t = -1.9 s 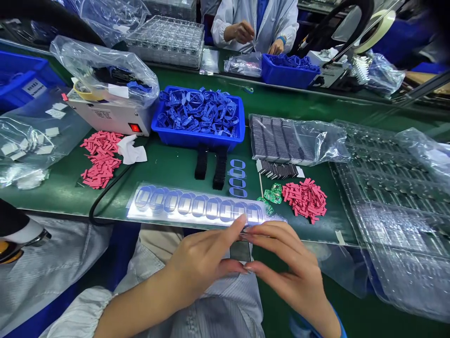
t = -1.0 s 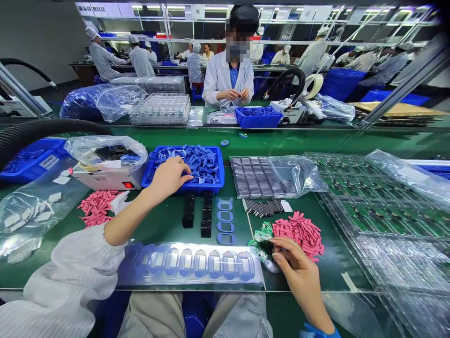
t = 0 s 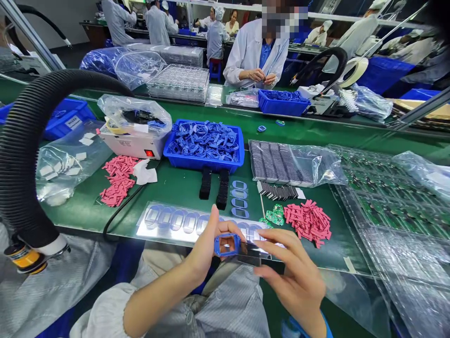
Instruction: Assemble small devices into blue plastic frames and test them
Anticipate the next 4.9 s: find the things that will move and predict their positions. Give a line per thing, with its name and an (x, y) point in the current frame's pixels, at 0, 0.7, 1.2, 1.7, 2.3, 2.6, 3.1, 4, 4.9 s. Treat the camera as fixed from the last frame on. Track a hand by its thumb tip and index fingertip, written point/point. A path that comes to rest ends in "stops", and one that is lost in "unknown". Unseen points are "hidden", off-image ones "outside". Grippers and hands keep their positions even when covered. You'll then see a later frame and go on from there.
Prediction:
dark glass display panel: (250, 253) (226, 268) (234, 273) (214, 261) (210, 271) (230, 295) (224, 300) (229, 299) (159, 313)
blue plastic frame: (227, 245) (226, 268) (234, 273) (214, 262) (209, 271) (230, 296) (224, 301) (229, 300) (159, 314)
white backlight plate: (300, 193) (300, 193) (300, 193) (300, 193) (304, 189) (249, 257) (236, 271) (241, 278) (192, 287)
left hand: (219, 204)/(241, 243) (212, 218)/(240, 265) (230, 285)/(237, 259) (208, 266)/(217, 253) (202, 273)/(214, 256) (220, 295)/(243, 283) (210, 297)/(239, 294) (216, 287)/(237, 289) (149, 308)/(180, 300)
right hand: (257, 269)/(256, 245) (235, 285)/(233, 251) (243, 288)/(242, 260) (299, 197)/(304, 198) (304, 185)/(310, 190) (252, 255)/(257, 250) (238, 287)/(232, 254) (270, 296)/(268, 299) (196, 280)/(180, 280)

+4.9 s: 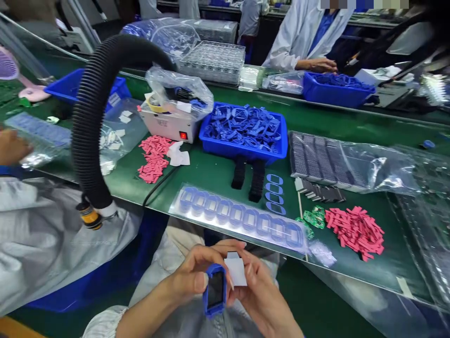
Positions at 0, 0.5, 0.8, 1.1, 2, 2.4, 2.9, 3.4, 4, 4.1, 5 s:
dark glass display panel: (215, 289) (66, 319) (83, 269) (126, 236) (143, 245) (198, 255) (240, 262) hidden hidden hidden hidden
blue plastic frame: (215, 290) (66, 319) (83, 269) (126, 236) (143, 245) (199, 256) (240, 262) (254, 263) (247, 274) (249, 276) (267, 271)
white backlight plate: (236, 270) (127, 232) (117, 234) (136, 231) (155, 251) (224, 257) (294, 276) (261, 259) (255, 270) (258, 272) (281, 266)
left hand: (207, 282)/(232, 281) outside/(83, 305) (80, 262)/(93, 255) (127, 232)/(129, 230) (140, 240)/(150, 236) (187, 251)/(204, 240) (231, 266)/(237, 244) (248, 271)/(250, 246) (237, 269)/(245, 257) (239, 268)/(247, 257) (257, 258)/(265, 254)
right hand: (244, 265)/(221, 260) (135, 229)/(125, 233) (124, 229)/(115, 236) (143, 228)/(137, 230) (171, 254)/(164, 243) (248, 257)/(235, 248) (315, 297)/(295, 273) (256, 283)/(261, 270) (354, 246)/(358, 244) (353, 246)/(354, 242) (355, 268)/(345, 271)

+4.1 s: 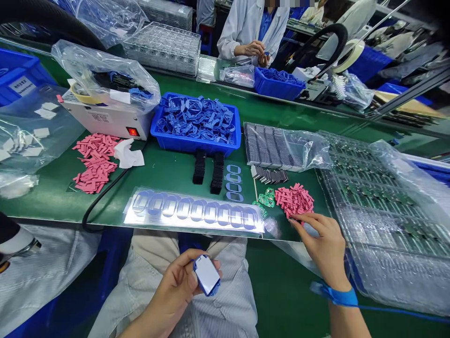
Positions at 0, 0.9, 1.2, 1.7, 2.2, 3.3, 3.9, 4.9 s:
blue plastic frame: (207, 275) (222, 265) (224, 264) (223, 264) (224, 263) (223, 260) (214, 269) (227, 278)
white backlight plate: (207, 273) (222, 262) (224, 261) (223, 261) (224, 260) (223, 260) (214, 269) hidden
pink connector strip: hidden (278, 243) (248, 271) (243, 271) (242, 271) (234, 267) (227, 273) hidden
left hand: (195, 271)/(206, 256) (212, 256)/(222, 248) (215, 254)/(226, 246) (215, 254)/(227, 247) (214, 253)/(227, 248) (214, 269)/(217, 245) (199, 289)/(205, 241) (222, 280)/(233, 272)
right hand: (294, 219)/(294, 215) (291, 241)/(284, 246) (263, 264)/(251, 270) (256, 264)/(248, 270) (253, 262)/(245, 268) (229, 280)/(236, 252) (220, 285)/(224, 260) (269, 253)/(259, 251)

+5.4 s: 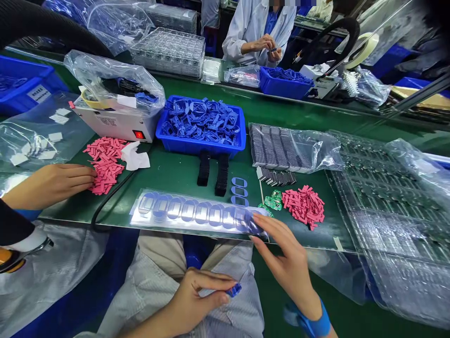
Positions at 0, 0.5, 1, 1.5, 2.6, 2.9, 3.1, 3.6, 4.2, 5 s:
dark glass display panel: hidden hidden hidden hidden outside (5, 290) (76, 253) (5, 330) (97, 279) (179, 253)
blue plastic frame: (233, 290) (227, 297) (224, 292) (225, 277) outside (5, 291) (76, 254) (5, 330) (97, 279) (179, 253)
blue-rimmed clear lens cover: (240, 201) hidden hidden hidden (54, 266) (57, 269) (93, 257) (51, 268) (93, 303) (218, 256)
left hand: (233, 298)/(238, 284) (227, 303)/(231, 291) (224, 300)/(228, 290) (223, 286)/(229, 274) outside (7, 281)/(11, 277) (63, 256)/(65, 250) (3, 320)/(11, 311) (88, 275)/(109, 265) (167, 246)/(184, 239)
right hand: (256, 238)/(254, 222) (238, 233)/(233, 215) (237, 232)/(233, 216) (251, 221)/(246, 208) (63, 256)/(54, 261) (65, 262)/(56, 270) (96, 253)/(86, 259) (61, 257)/(51, 264) (122, 286)/(95, 293) (214, 265)/(221, 241)

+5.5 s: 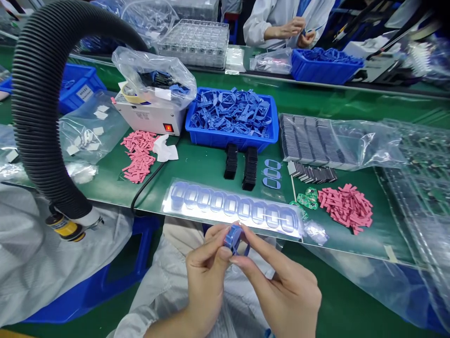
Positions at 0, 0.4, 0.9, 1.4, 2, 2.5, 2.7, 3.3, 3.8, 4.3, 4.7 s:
blue plastic frame: (233, 238) (236, 245) (249, 240) (256, 262) (253, 254) (249, 251) (245, 253) (244, 254) (250, 245) (250, 257) (254, 251)
pink connector strip: hidden hidden hidden (255, 257) hidden hidden hidden hidden hidden hidden (243, 253)
left hand: (228, 244)/(234, 230) (234, 256)/(236, 239) (240, 254)/(253, 234) (235, 265)/(265, 250) (238, 256)/(261, 249) (235, 251)/(244, 252) (235, 253)/(239, 254) (232, 255)/(235, 254) (245, 252)/(247, 248) (240, 262)/(243, 253) (248, 267)/(252, 237)
right hand: (237, 256)/(248, 227) (235, 260)/(247, 230) (247, 251)/(260, 228) (262, 258)/(253, 249) (258, 257)/(250, 252) (244, 255)/(255, 244) (253, 250)/(252, 246) (253, 260)/(250, 254) (248, 251)/(256, 237) (262, 258)/(253, 251) (258, 256)/(259, 241)

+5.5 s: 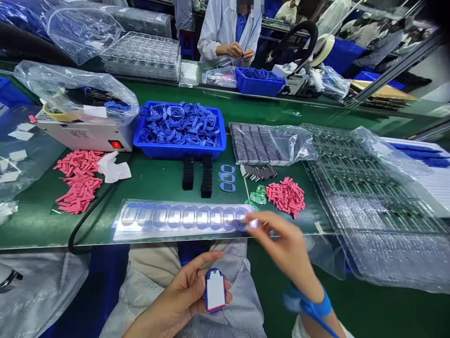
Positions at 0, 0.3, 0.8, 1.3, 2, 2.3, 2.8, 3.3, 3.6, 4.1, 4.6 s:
blue plastic frame: (215, 290) (218, 299) (217, 265) (205, 261) (203, 260) (202, 261) (202, 263) (207, 254) (202, 256) (211, 281) (209, 271)
white backlight plate: (215, 290) (218, 298) (219, 264) (206, 260) hidden hidden hidden hidden hidden hidden hidden
pink connector strip: (217, 308) (222, 315) (224, 275) (212, 273) hidden hidden hidden hidden hidden hidden hidden
small green circuit board: (257, 198) (258, 196) (229, 231) (220, 237) (212, 255) (208, 260) (208, 263) (208, 260) (207, 263) (207, 269) (208, 276)
left hand: (208, 276)/(223, 257) (211, 291)/(225, 279) (210, 261)/(223, 248) (195, 255)/(207, 240) (201, 268)/(200, 244) (203, 274)/(198, 247) (204, 275)/(199, 251) (208, 269)/(199, 244) (204, 261)/(201, 249) (208, 284)/(209, 272) (207, 290)/(204, 260)
right hand: (248, 224)/(243, 218) (257, 196)/(253, 192) (239, 228)/(235, 223) (232, 245)/(223, 229) (225, 269)/(216, 249) (221, 272)/(211, 251) (221, 271)/(209, 251) (224, 269)/(212, 253) (219, 277)/(209, 257) (215, 278)/(211, 271) (213, 278)/(213, 259)

